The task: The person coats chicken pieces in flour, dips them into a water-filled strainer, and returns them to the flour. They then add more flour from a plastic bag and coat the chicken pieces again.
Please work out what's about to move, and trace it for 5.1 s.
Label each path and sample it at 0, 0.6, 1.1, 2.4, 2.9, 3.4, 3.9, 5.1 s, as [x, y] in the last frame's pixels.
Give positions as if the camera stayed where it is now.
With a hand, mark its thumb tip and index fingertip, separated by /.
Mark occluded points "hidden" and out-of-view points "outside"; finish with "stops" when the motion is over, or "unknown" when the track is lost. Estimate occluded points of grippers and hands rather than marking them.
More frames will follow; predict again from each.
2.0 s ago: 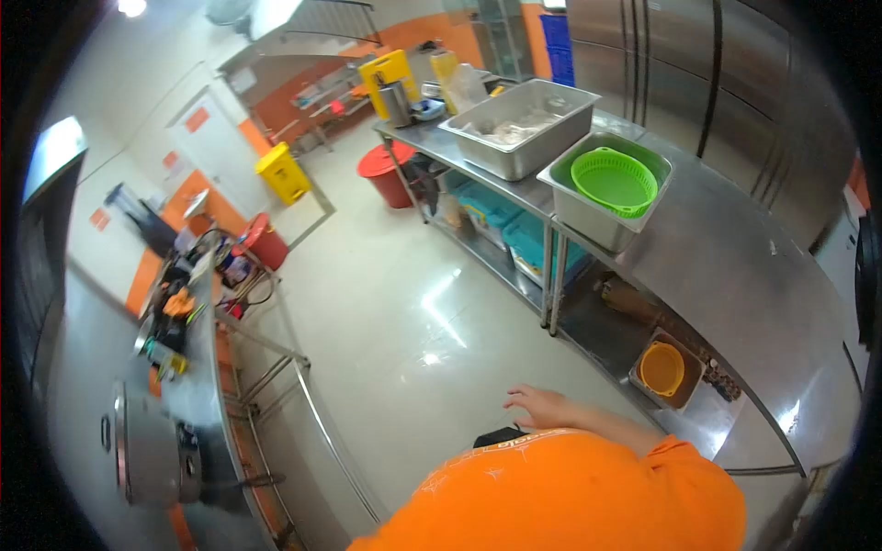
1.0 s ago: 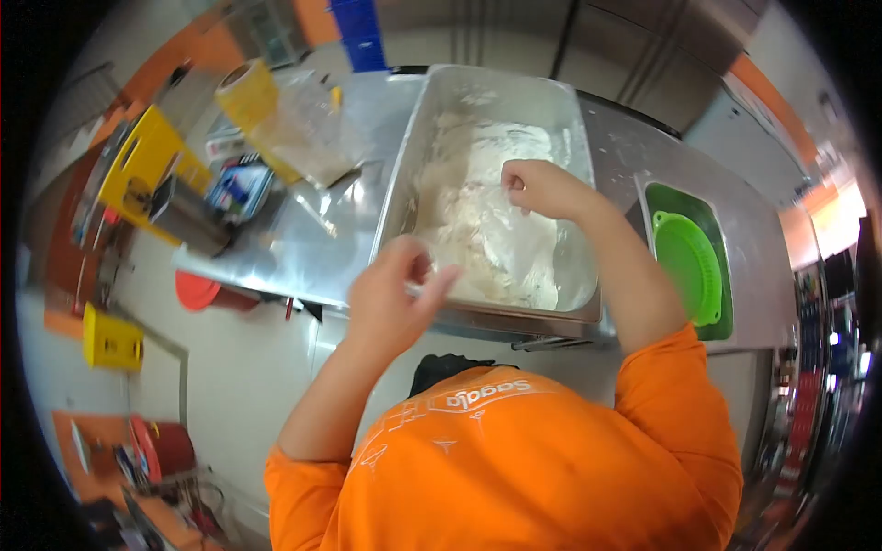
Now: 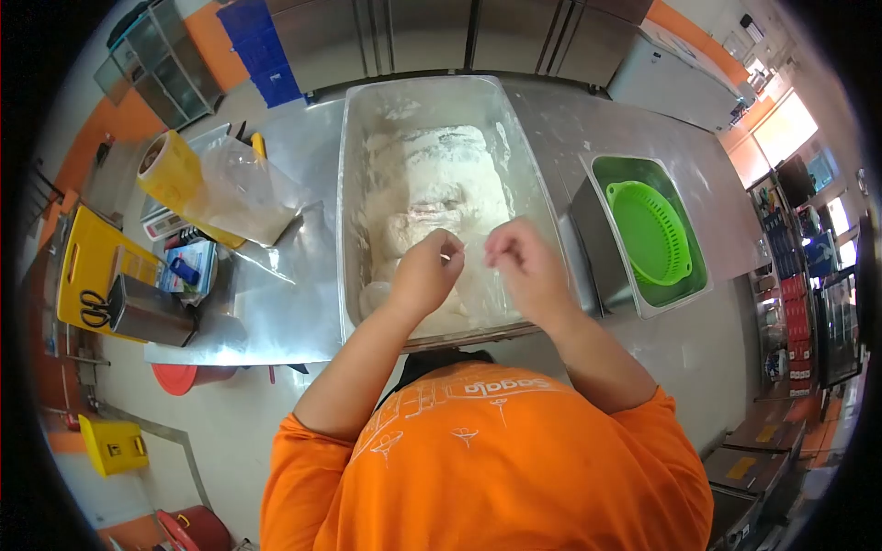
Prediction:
left hand: [462, 259]/[455, 250] [482, 267]/[463, 248] [490, 273]/[474, 260] [409, 308]/[412, 312] [448, 178]/[459, 174] [470, 213]/[464, 195] [452, 231]/[456, 210] [381, 217]/[375, 210]
right hand: [492, 250]/[488, 238] [458, 201]/[446, 215] [473, 196]/[448, 211] [403, 281]/[401, 283] [491, 206]/[481, 208] [474, 215]/[464, 211] [433, 263]/[429, 268] [394, 314]/[380, 301]

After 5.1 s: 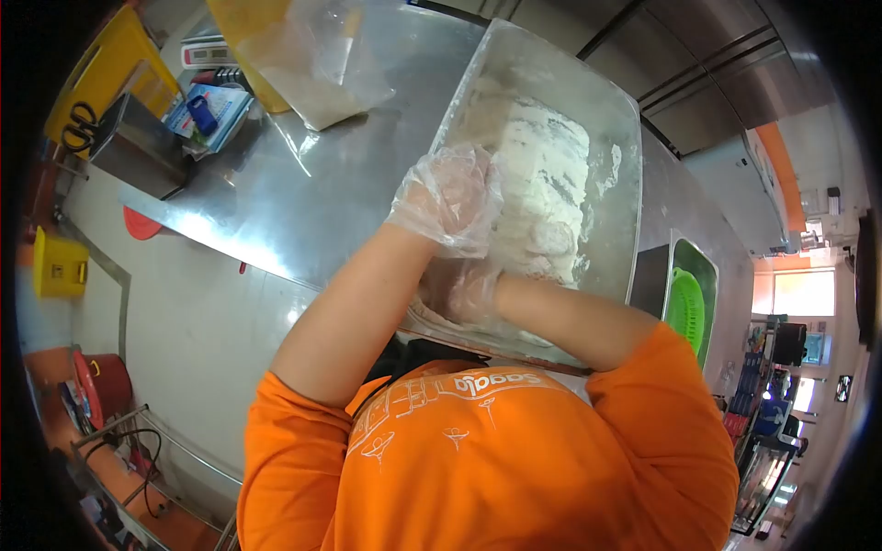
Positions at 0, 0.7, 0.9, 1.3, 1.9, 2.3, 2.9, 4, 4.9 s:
left hand: [485, 178]/[479, 164] [502, 171]/[476, 178] [506, 173]/[476, 179] [509, 180]/[477, 183] [508, 181]/[477, 186] [509, 182]/[477, 183] [446, 255]/[448, 236] [493, 235]/[487, 203] [532, 218]/[518, 201]
right hand: [427, 280]/[417, 256] [550, 286]/[538, 263] [535, 277]/[528, 247] [537, 269]/[548, 239] [567, 239]/[562, 216] [491, 311]/[480, 294] [517, 216]/[521, 203] [529, 244]/[533, 239] [511, 216]/[514, 199]

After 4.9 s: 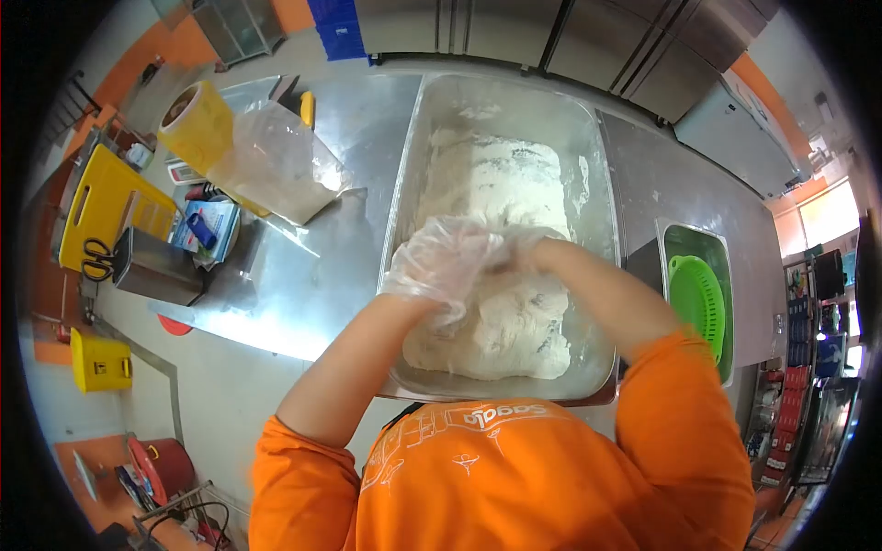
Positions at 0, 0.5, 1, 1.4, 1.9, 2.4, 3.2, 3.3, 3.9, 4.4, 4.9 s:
left hand: [488, 269]/[477, 254] [523, 297]/[519, 292] [457, 265]/[467, 232] [452, 247]/[468, 210] [473, 253]/[472, 223] [476, 311]/[466, 290] [486, 304]/[476, 293] [479, 285]/[472, 274] [496, 237]/[486, 209] [487, 230]/[471, 209] [485, 242]/[473, 233]
right hand: [481, 266]/[486, 245] [477, 215]/[503, 177] [453, 211]/[454, 194] [418, 288]/[400, 285] [505, 355]/[494, 346] [545, 301]/[537, 286] [493, 317]/[490, 308] [500, 294]/[495, 285] [436, 364]/[428, 352] [500, 303]/[508, 268] [455, 296]/[459, 264]

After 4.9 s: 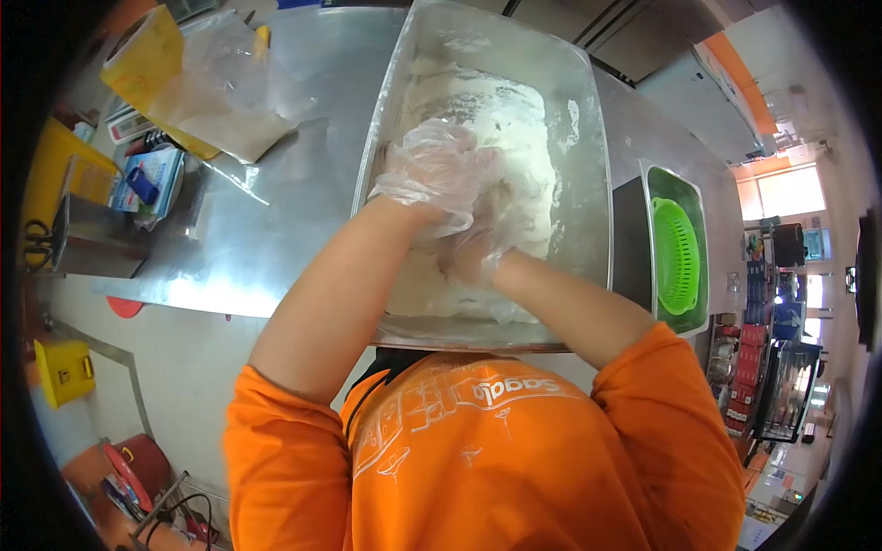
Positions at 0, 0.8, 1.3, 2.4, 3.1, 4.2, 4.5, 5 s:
flour-coated chicken piece: hidden hidden hidden [459, 169] [506, 185] [667, 256] [652, 258] [652, 258]
left hand: [484, 165]/[465, 157] [481, 158]/[468, 157] [473, 173]/[469, 159] [455, 194]/[451, 181] [518, 203]/[525, 184] [674, 265]/[667, 245] [705, 215]/[698, 193] [573, 115]/[593, 72]
right hand: [437, 230]/[441, 195] [413, 275]/[407, 247] [479, 234]/[474, 231] [513, 206]/[519, 196] [550, 216]/[553, 205] [694, 264]/[690, 259] [711, 254]/[705, 252] [604, 247]/[583, 247]

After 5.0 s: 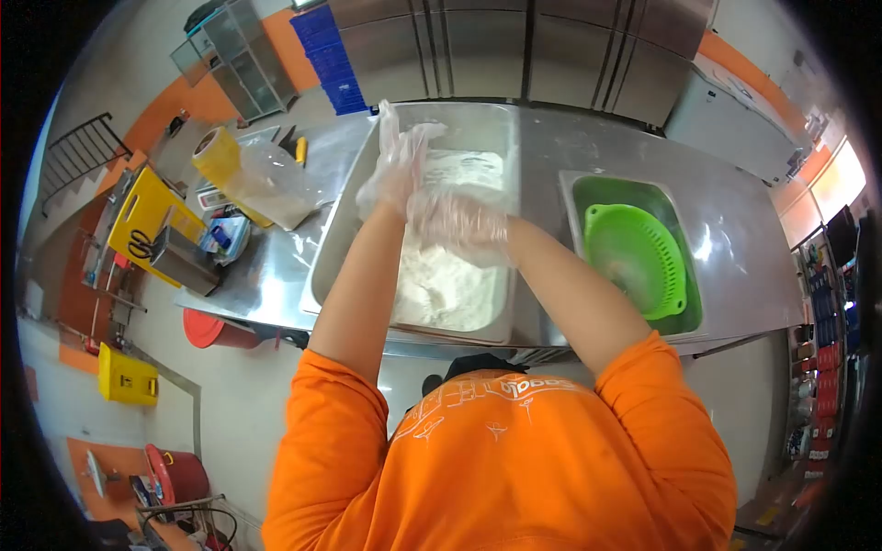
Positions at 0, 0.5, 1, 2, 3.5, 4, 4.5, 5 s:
flour-coated chicken piece: hidden hidden hidden hidden hidden hidden [451, 262] [427, 236]
left hand: [422, 155]/[424, 121] [397, 250]/[393, 236] [416, 238]/[414, 233] [361, 150]/[373, 167] [410, 216]/[413, 212] [420, 272]/[423, 264] [425, 244]/[421, 230] [412, 243]/[416, 238]
right hand: [412, 223]/[403, 228] [444, 231]/[451, 202] [434, 231]/[452, 222] [396, 259]/[397, 248] [414, 253]/[426, 226] [436, 280]/[445, 277] [464, 273]/[468, 251] [439, 239]/[448, 229]

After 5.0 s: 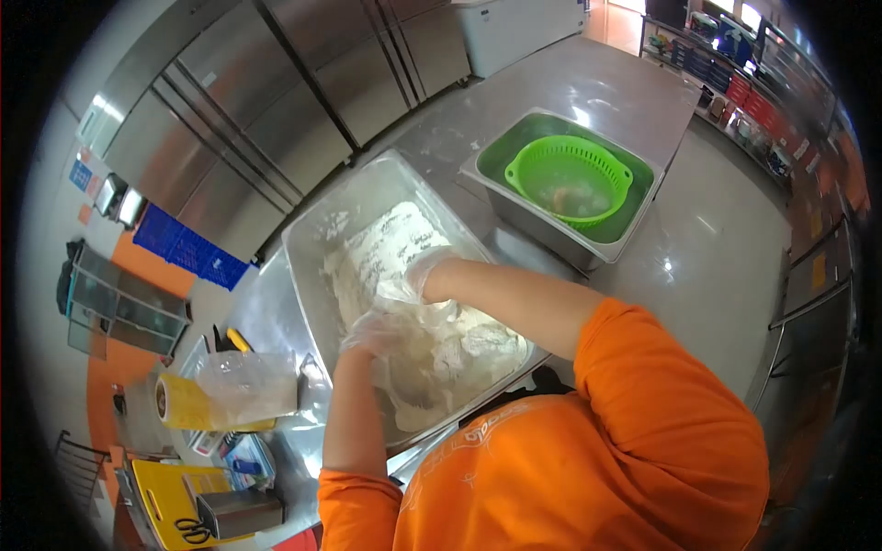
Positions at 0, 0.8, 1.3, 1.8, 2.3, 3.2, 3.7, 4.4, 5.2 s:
flour-coated chicken piece: [402, 314] [378, 281] [531, 199] [516, 192] [534, 176] stops
flour-coated chicken piece: [482, 340] [482, 340] [482, 340] [482, 340] [482, 340] [445, 333] [423, 328] [421, 319] [394, 310]
left hand: [402, 328]/[399, 322] [402, 268]/[380, 267] [561, 167]/[544, 163] [542, 131]/[541, 151] [456, 305]/[453, 321] [442, 356]/[433, 339] [420, 341]/[408, 327] [419, 326]/[404, 319] [369, 319]/[365, 317]
right hand: [426, 303]/[424, 291] [424, 261]/[410, 245] [560, 148]/[558, 143] [497, 115]/[493, 103] [330, 290]/[331, 257] [424, 356]/[420, 347] [453, 305]/[450, 297] [450, 302]/[437, 288] [401, 303]/[405, 291]

